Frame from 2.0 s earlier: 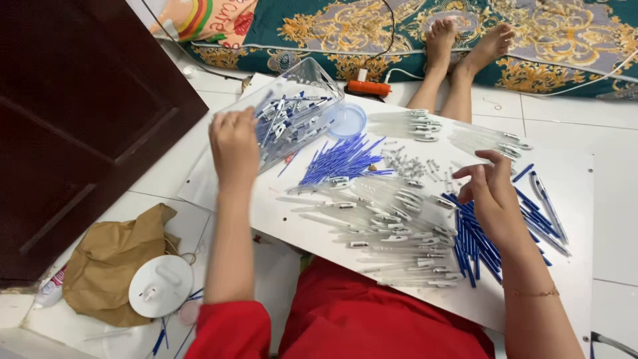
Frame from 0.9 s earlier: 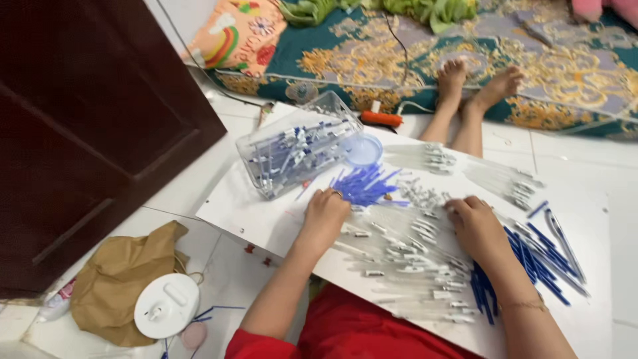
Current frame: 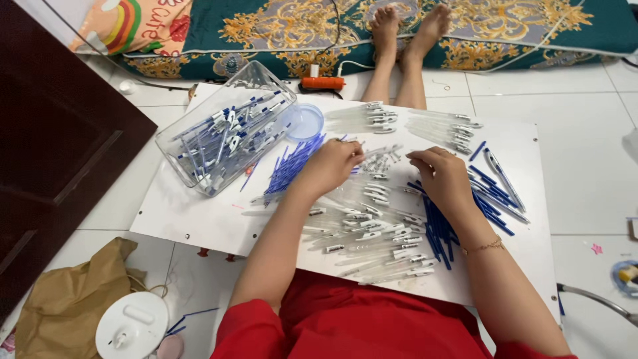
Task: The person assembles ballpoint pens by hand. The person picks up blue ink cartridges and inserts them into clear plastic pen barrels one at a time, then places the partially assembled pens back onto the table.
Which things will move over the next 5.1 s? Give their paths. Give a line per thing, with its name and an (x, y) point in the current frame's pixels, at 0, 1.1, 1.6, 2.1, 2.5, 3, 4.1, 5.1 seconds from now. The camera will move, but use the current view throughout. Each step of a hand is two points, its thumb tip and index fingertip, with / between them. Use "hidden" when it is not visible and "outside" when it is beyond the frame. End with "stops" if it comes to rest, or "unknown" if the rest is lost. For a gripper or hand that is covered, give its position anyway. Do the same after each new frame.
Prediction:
clear pen barrel with white clip: (367, 155) (370, 156) (380, 167) (389, 159) (391, 157) (389, 156) hidden (344, 149)
thin blue ink cartridge: hidden hidden hidden hidden hidden hidden (323, 138) (365, 146)
small metal spring: hidden (404, 160) (401, 163) (397, 166) (397, 169) hidden hidden (381, 174)
left hand: (361, 159)/(357, 159) (365, 155)/(360, 153) (379, 168)/(371, 167) (396, 164)/(396, 168) (394, 161)/(393, 167) (389, 158)/(387, 165) (325, 160)/(321, 158) (361, 135)/(362, 139)
right hand: (415, 157)/(409, 155) (409, 161)/(408, 156) (405, 168)/(403, 158) (397, 173)/(403, 151) (396, 179)/(401, 154) (403, 180)/(401, 170) (415, 163)/(412, 159) (382, 180)/(378, 170)

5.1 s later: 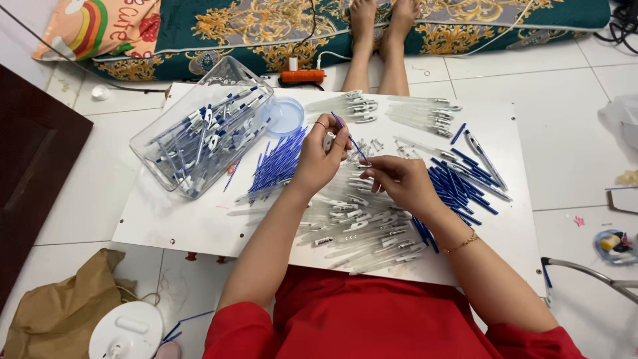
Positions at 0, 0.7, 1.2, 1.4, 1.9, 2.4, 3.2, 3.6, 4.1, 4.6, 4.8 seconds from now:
clear pen barrel with white clip: (328, 143) (353, 160) (330, 145) (334, 145) (337, 149) (346, 160) (351, 165) (349, 165) (348, 165) (347, 160) (330, 147)
thin blue ink cartridge: (349, 138) (370, 143) (338, 116) (350, 117) (358, 121) (376, 139) (383, 159) (386, 159) (383, 155) (385, 153) (382, 145)
dark blue plastic pen tube: hidden hidden hidden hidden hidden hidden hidden (427, 133) (416, 135) (412, 142) (419, 134)
left hand: (344, 127)/(346, 131) (378, 151)/(373, 152) (345, 133)/(348, 143) (352, 136)/(353, 141) (357, 142)/(356, 145) (369, 162)/(363, 164) (368, 177)/(370, 169) (367, 174)/(371, 168) (367, 173)/(370, 166) (369, 167)/(370, 157) (360, 144)/(339, 112)
right hand: (369, 171)/(364, 161) (376, 167)/(374, 148) (442, 157)/(448, 151) (447, 165)/(441, 157) (444, 163)/(439, 161) (424, 151)/(424, 149) (410, 169)/(410, 165) (434, 128)/(429, 126) (424, 133)/(420, 130) (412, 140)/(410, 135) (428, 133)/(424, 129)

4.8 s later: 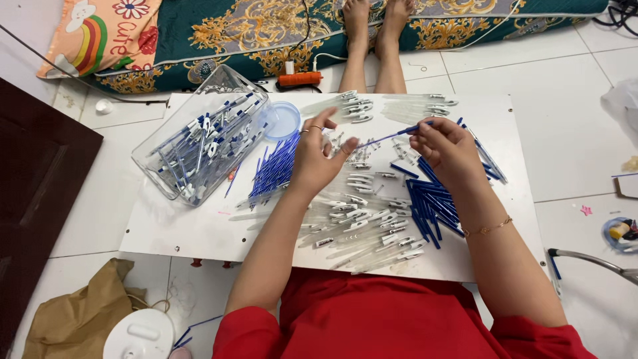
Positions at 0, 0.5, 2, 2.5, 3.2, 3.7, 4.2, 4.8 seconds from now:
clear pen barrel with white clip: (327, 146) (343, 137) (350, 144) (351, 143) (357, 150) (357, 149) (359, 154) (278, 119)
thin blue ink cartridge: (379, 141) (385, 129) (389, 132) (390, 131) (366, 148) hidden hidden hidden
dark blue plastic pen tube: (415, 128) (426, 119) (434, 119) (435, 118) (391, 141) (386, 144) (381, 148) hidden
left hand: (356, 141)/(334, 111) (349, 149)/(360, 127) (355, 143)/(352, 130) (354, 143)/(353, 130) (363, 149)/(362, 137) (364, 150)/(365, 137) (372, 156)/(369, 144) (292, 114)/(297, 119)
right hand: (423, 126)/(419, 123) (432, 118)/(428, 115) (442, 116)/(441, 113) (441, 116)/(441, 112) (394, 144)/(394, 135) (399, 138)/(384, 138) (391, 147)/(381, 135) (364, 173)/(388, 121)

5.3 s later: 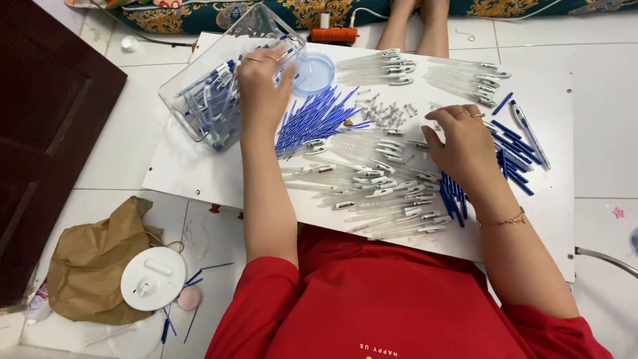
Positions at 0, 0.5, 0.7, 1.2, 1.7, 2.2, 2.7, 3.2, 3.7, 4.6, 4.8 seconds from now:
thin blue ink cartridge: hidden hidden hidden (354, 89) (390, 104) (393, 103) (389, 100) (392, 99) stops
small metal spring: hidden hidden hidden hidden hidden hidden (412, 127) (407, 124) (403, 117) (409, 115) (409, 113)
left hand: (297, 66)/(283, 44) (330, 131)/(328, 128) (332, 129)/(330, 130) (345, 98)/(343, 100) (383, 112)/(379, 110) (397, 112)/(393, 111) (391, 98)/(389, 100) (396, 99)/(391, 100) (393, 100)/(388, 99) (399, 98)/(396, 100) (400, 96)/(395, 98)
right hand: (426, 129)/(428, 118) (410, 129)/(398, 118) (416, 127)/(408, 120) (423, 126)/(420, 115) (433, 123)/(427, 119) (436, 121)/(426, 112) (415, 124)/(414, 109) (409, 126)/(409, 114) (407, 123)/(405, 115) (413, 122)/(413, 114) (414, 122)/(414, 115)

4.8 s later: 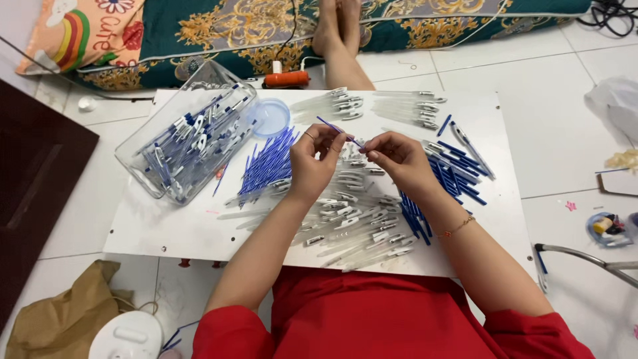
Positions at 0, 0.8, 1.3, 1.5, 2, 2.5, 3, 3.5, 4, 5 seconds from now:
thin blue ink cartridge: (340, 132) (340, 132) (338, 132) (339, 133) (338, 132) (345, 135) (352, 134) (329, 125) (364, 129) (377, 151)
dark blue plastic pen tube: hidden hidden hidden hidden hidden hidden hidden (391, 164) (392, 144) (410, 130)
left hand: (347, 133)/(343, 135) (340, 134)/(337, 136) (340, 133)/(338, 133) (342, 132)/(340, 131) (342, 132)/(340, 132) (349, 137)/(347, 136) (365, 152)/(362, 150) (343, 140)/(346, 140) (356, 153)/(357, 149) (357, 166)/(361, 161)
right hand: (366, 153)/(365, 147) (373, 149)/(369, 142) (372, 145)/(374, 143) (372, 148)/(372, 148) (372, 148)/(371, 143) (370, 151)/(371, 146) (367, 150)/(370, 141) (395, 170)/(399, 158) (398, 144)/(397, 140) (410, 126)/(411, 129)

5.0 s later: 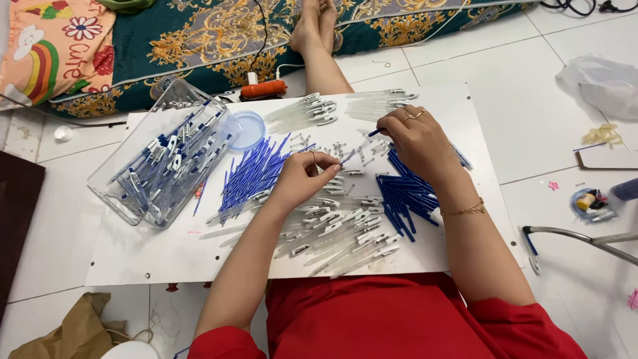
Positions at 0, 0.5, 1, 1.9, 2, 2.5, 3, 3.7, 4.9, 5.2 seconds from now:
thin blue ink cartridge: (352, 153) (354, 141) (354, 142) (357, 130) (358, 132) (362, 123) (364, 119) (366, 116) (364, 123) (362, 123)
dark blue plastic pen tube: (382, 130) (392, 115) (388, 116) (391, 112) (390, 114) (399, 108) (403, 106) (407, 104) (403, 107) (401, 109)
clear pen barrel with white clip: hidden hidden hidden hidden (316, 153) (307, 137) (309, 139) (312, 141) (314, 141) (317, 140)
left hand: (334, 170)/(338, 165) (330, 159)/(334, 156) (331, 159)/(334, 157) (316, 169)/(315, 163) (318, 168)/(318, 165) (309, 143)/(306, 140) stops
right hand: (381, 125)/(382, 128) (390, 113)/(384, 114) (389, 116)/(382, 112) (388, 112)/(385, 108) (387, 116)/(384, 112) (397, 109)/(395, 101) (400, 107)/(399, 99) (404, 105)/(403, 98) (399, 109)/(397, 103) (398, 111)/(397, 106)

